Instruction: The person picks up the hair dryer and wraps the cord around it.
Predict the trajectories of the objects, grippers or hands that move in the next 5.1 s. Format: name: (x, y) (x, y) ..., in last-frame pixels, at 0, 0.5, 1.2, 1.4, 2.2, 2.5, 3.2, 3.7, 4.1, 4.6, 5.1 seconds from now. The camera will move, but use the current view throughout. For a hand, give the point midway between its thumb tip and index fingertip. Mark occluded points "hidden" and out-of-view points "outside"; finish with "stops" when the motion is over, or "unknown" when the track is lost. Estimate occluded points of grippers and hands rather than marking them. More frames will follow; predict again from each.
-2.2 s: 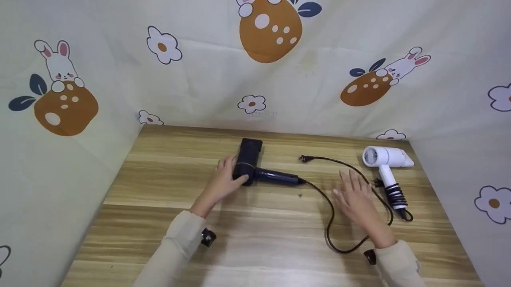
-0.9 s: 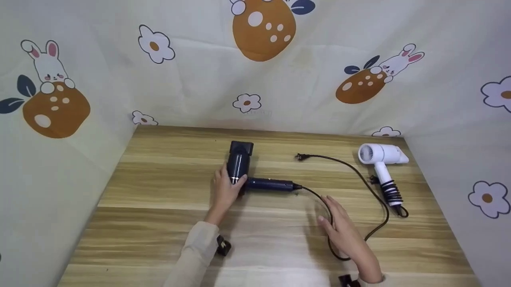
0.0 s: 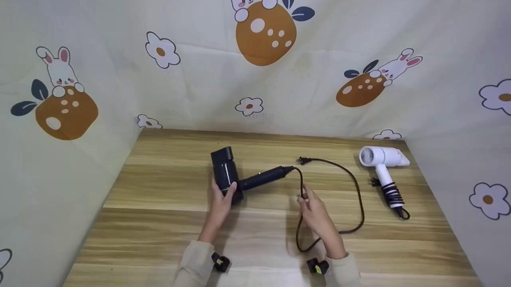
black hair dryer with cord: (233, 179) (237, 183) (230, 184) (232, 182) (241, 181) (239, 180) (227, 170) (240, 175) (246, 183) (243, 188) (234, 177)
left hand: (221, 180) (229, 188) (222, 188) (226, 186) (234, 180) (231, 178) (220, 172) (231, 174) (238, 181) (236, 184) (227, 177)
right hand: (299, 195) (288, 200) (284, 201) (289, 203) (317, 193) (313, 192) (296, 208) (303, 208) (323, 192) (316, 192) (305, 201)

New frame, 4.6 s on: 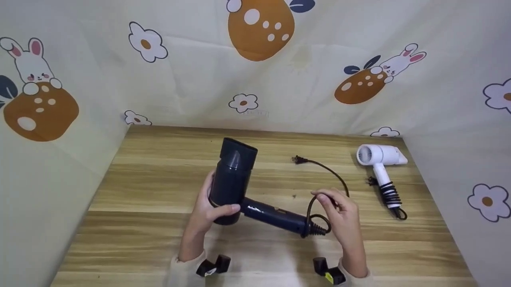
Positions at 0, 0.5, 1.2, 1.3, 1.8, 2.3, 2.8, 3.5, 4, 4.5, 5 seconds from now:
black hair dryer with cord: (237, 192) (227, 181) (214, 173) (218, 173) (237, 183) (240, 191) (233, 191) (224, 181) (220, 175) (226, 177) (238, 186)
left hand: (229, 189) (220, 181) (207, 174) (210, 175) (228, 180) (231, 188) (225, 190) (216, 180) (213, 176) (219, 177) (229, 182)
right hand: (314, 196) (302, 206) (281, 216) (279, 218) (304, 210) (315, 199) (302, 205) (294, 214) (288, 214) (287, 217) (303, 208)

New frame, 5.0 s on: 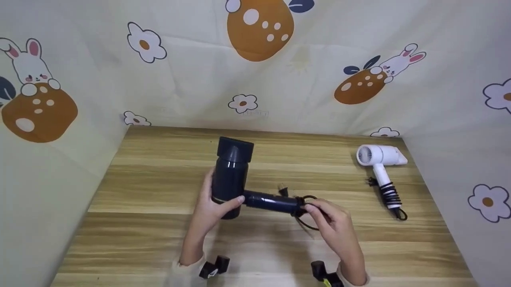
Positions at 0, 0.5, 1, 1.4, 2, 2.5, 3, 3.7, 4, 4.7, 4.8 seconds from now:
black hair dryer with cord: (237, 187) (237, 192) (234, 192) (226, 184) (221, 178) (231, 181) (244, 192) (241, 199) (236, 192) (225, 179) (225, 178)
left hand: (228, 183) (228, 190) (226, 191) (217, 182) (215, 180) (224, 181) (236, 189) (235, 194) (228, 189) (219, 179) (219, 178)
right hand: (302, 209) (308, 205) (303, 210) (295, 218) (285, 216) (293, 215) (302, 211) (304, 215) (296, 207) (285, 208) (288, 207)

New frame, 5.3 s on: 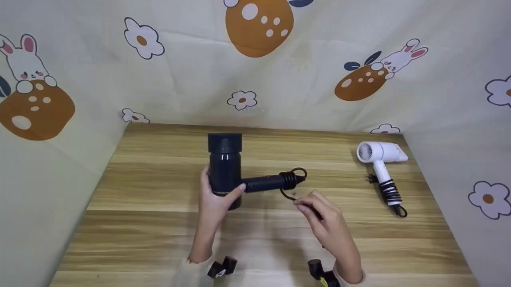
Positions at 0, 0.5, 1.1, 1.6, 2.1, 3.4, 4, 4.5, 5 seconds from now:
black hair dryer with cord: (233, 178) (248, 190) (245, 200) (233, 186) (224, 176) (242, 191) (238, 202) (235, 200) (286, 161)
left hand: (225, 177) (239, 185) (238, 196) (225, 184) (217, 178) (234, 187) (229, 201) (226, 199) (218, 177)
right hand: (295, 208) (303, 204) (304, 209) (295, 208) (275, 212) (300, 201) (281, 214) (267, 208) (303, 188)

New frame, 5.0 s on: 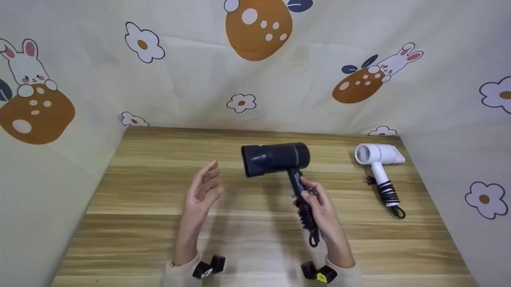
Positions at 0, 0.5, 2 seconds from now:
black hair dryer with cord: (286, 163) (345, 161) (318, 158)
left hand: (218, 179) (225, 182) (240, 181)
right hand: (302, 190) (338, 194) (314, 185)

